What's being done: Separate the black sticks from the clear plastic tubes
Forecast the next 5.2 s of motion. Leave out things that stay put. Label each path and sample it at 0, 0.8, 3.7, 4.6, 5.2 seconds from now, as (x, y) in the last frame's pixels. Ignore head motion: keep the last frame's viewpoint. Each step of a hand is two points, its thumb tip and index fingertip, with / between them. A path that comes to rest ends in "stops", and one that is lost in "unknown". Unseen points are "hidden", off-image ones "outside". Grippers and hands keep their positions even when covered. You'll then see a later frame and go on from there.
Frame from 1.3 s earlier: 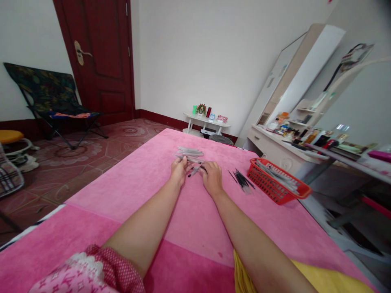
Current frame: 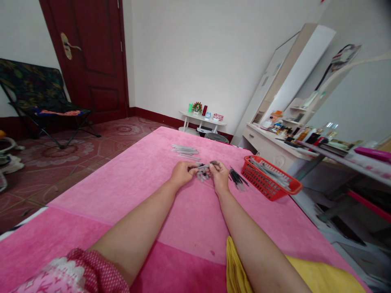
clear plastic pen tube: (199, 166) (201, 167) (187, 157) hidden hidden
left hand: (197, 170)/(201, 168) (197, 170)/(200, 169) (183, 160)/(183, 155) (194, 159)/(197, 149) (194, 157)/(193, 149)
right hand: (210, 164)/(212, 163) (208, 164)/(213, 165) (306, 141)/(270, 139) (226, 162)/(215, 170) (225, 161)/(213, 170)

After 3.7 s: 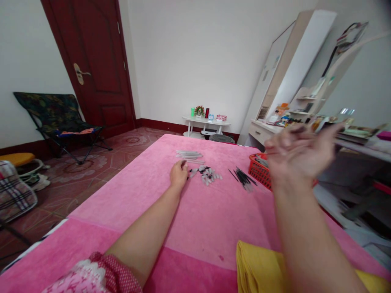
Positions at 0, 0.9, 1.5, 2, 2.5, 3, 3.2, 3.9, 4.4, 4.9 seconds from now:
bunch of clear plastic tubes: (189, 155) (193, 154) (194, 156) (190, 161) (183, 161) stops
clear plastic pen tube: hidden hidden hidden hidden hidden (189, 163) (191, 162) (192, 167) (197, 171) (184, 162)
thin black stick: hidden hidden hidden hidden hidden (242, 172) (238, 173) (215, 166) (211, 170) hidden
left hand: (186, 165)/(186, 161) (197, 163)/(200, 152) (198, 161)/(197, 153) (192, 168)/(192, 156) (188, 172)/(187, 167) (190, 166)/(192, 165) (192, 164)/(195, 161) (192, 170)/(198, 167) (198, 174)/(204, 171) (187, 162)/(190, 159)
right hand: (305, 135)/(268, 136) (229, 163)/(219, 172) (227, 163)/(217, 172) (226, 163)/(217, 173) (229, 165)/(220, 173) (245, 169)/(244, 168) (239, 176)/(240, 175) (224, 167)/(221, 168) (218, 170)/(216, 170) (220, 172)/(217, 170)

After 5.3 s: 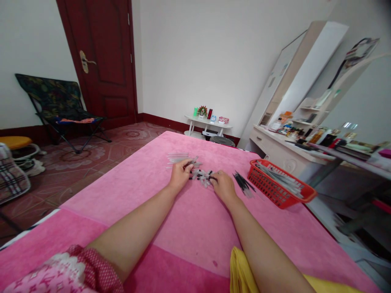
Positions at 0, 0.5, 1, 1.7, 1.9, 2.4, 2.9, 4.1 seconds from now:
clear plastic pen tube: (189, 164) (194, 167) (199, 170) (201, 172) stops
small pen tip: (211, 178) (209, 176) (213, 171) (212, 172) stops
left hand: (192, 166)/(196, 162) (195, 169)/(199, 165) (199, 173)/(203, 170) (198, 175)/(203, 172) stops
right hand: (212, 179)/(209, 179) (211, 177)/(210, 178) (215, 171)/(214, 170) (212, 174)/(213, 170) (212, 174)/(212, 172) (211, 176)/(209, 173) (210, 173)/(209, 175) (210, 172)/(211, 181)

